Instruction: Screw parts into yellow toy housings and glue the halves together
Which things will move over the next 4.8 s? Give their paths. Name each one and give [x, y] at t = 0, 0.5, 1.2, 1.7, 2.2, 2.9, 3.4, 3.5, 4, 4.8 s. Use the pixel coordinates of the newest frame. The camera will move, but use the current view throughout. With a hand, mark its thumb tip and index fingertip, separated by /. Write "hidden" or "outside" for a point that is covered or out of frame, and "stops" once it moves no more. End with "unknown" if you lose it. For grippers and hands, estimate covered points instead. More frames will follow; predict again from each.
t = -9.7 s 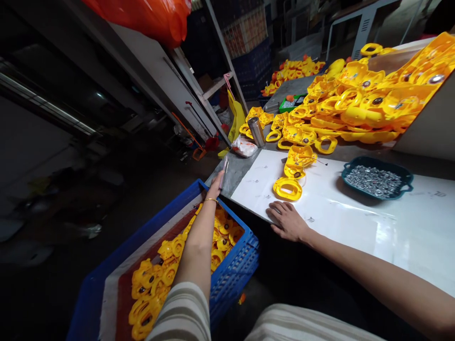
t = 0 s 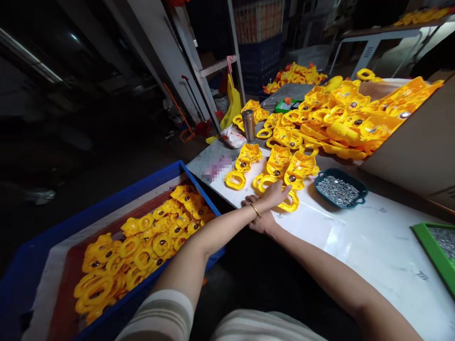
yellow toy housing half: hidden hidden hidden hidden hidden [193, 228] [179, 225] [172, 221] [261, 220] [354, 253]
yellow toy housing half: hidden hidden hidden hidden hidden [198, 222] [184, 221] [176, 217] [269, 229] [385, 259]

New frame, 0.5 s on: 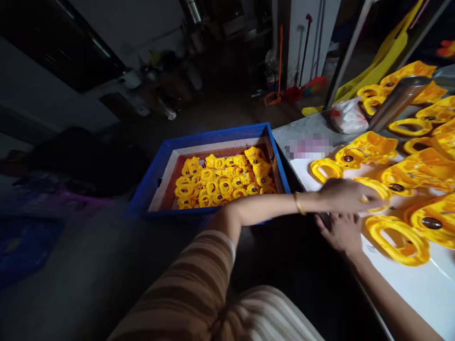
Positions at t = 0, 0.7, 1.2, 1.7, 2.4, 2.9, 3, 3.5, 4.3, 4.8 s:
yellow toy housing half: [408, 182] [415, 174] stops
yellow toy housing half: hidden hidden hidden hidden [254, 187] [249, 179] [247, 173] [376, 246] outside outside
yellow toy housing half: hidden hidden hidden hidden [260, 185] [253, 177] [250, 171] [381, 264] outside outside

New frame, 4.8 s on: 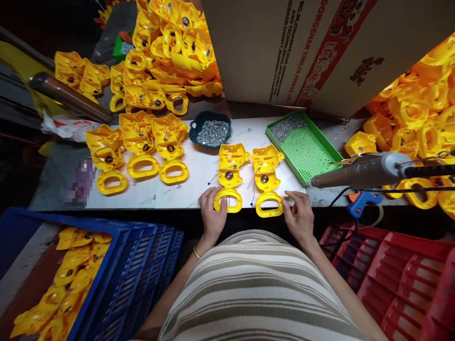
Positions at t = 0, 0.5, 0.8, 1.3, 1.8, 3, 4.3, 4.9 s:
left hand: [224, 197]/[222, 189] [264, 185]/[265, 178] [265, 180]/[265, 184] [261, 176]/[257, 181] [257, 185]/[253, 171] [262, 181]/[261, 166] [246, 144]/[248, 143] [257, 145]/[261, 154]
right hand: [282, 201]/[283, 191] [270, 175]/[268, 174] [265, 174]/[263, 172] [265, 185]/[259, 177] [267, 182]/[267, 178] [266, 181]/[264, 177] [208, 231]/[198, 213] [204, 250]/[191, 221]

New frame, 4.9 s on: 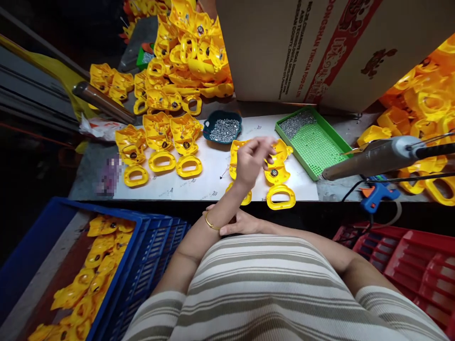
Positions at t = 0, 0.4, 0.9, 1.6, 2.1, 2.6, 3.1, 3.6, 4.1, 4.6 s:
left hand: [269, 135]/[272, 145] [242, 164]/[243, 167] [261, 186]/[261, 185] [271, 186]/[271, 185] [271, 195]/[265, 189] [272, 198]/[267, 195] [269, 195]/[264, 192] [264, 193]/[262, 191] [236, 174]/[234, 169] [238, 166]/[237, 166]
right hand: [219, 232]/[206, 208] [239, 218]/[233, 206] [264, 199]/[267, 191] [269, 189]/[267, 189] [284, 180]/[283, 179] [281, 181]/[278, 181] [280, 190]/[275, 185] [289, 193]/[282, 180] [242, 174]/[240, 172] [241, 174]/[241, 169]

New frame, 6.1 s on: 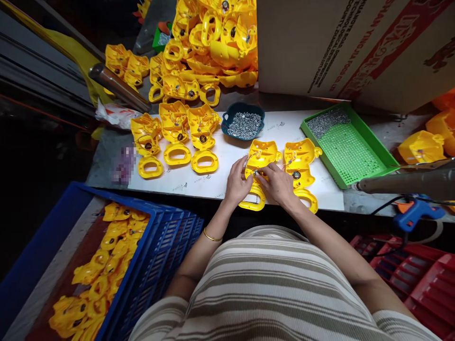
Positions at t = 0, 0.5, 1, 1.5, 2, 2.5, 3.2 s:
yellow toy housing half: [258, 173] [262, 178] [267, 180] [268, 180] [268, 180] [268, 181] [264, 181]
left hand: [250, 176]/[249, 157] [252, 184]/[249, 162] [258, 184]/[251, 161] [261, 182]/[252, 159] [262, 184]/[252, 160] [266, 184]/[253, 158] [253, 188]/[254, 187]
right hand: [257, 175]/[259, 173] [260, 179]/[262, 178] [264, 182]/[266, 183] [266, 183]/[267, 183] [270, 184]/[269, 182] [270, 183]/[268, 182] [276, 184]/[270, 179]

